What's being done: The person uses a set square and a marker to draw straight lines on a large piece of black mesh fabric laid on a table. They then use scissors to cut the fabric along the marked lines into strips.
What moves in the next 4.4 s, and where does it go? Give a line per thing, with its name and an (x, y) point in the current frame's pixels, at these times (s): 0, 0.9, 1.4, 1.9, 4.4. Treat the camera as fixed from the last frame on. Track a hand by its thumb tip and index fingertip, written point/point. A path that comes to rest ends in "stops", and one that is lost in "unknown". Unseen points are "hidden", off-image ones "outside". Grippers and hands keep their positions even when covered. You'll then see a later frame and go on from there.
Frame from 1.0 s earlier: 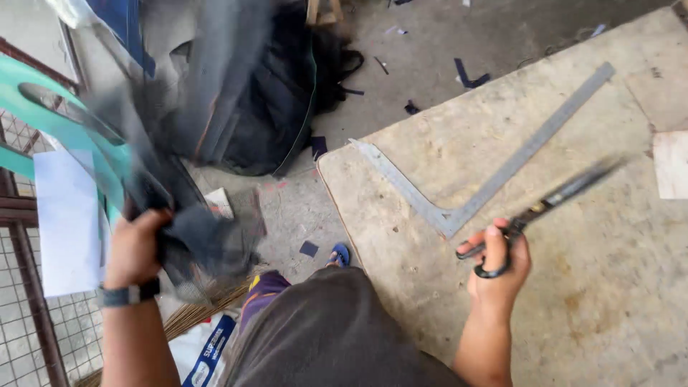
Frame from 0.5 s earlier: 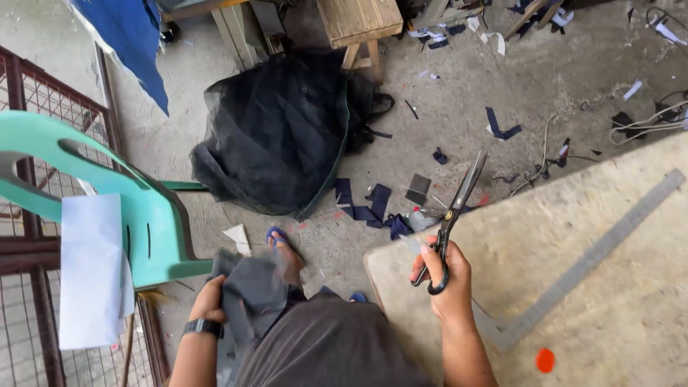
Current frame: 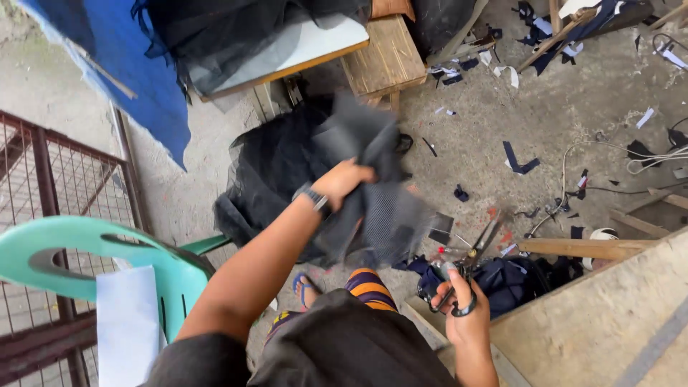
black-handled scissors: (471, 261) (466, 189) (404, 213) (385, 232) hidden
bunch of black mesh fabric strips: (368, 188) outside outside outside hidden
left hand: (340, 218)/(373, 180) (205, 9)/outside unknown
right hand: (455, 271)/(446, 274) (449, 191)/(447, 201) (394, 203)/(396, 217) (359, 222)/(365, 241) outside

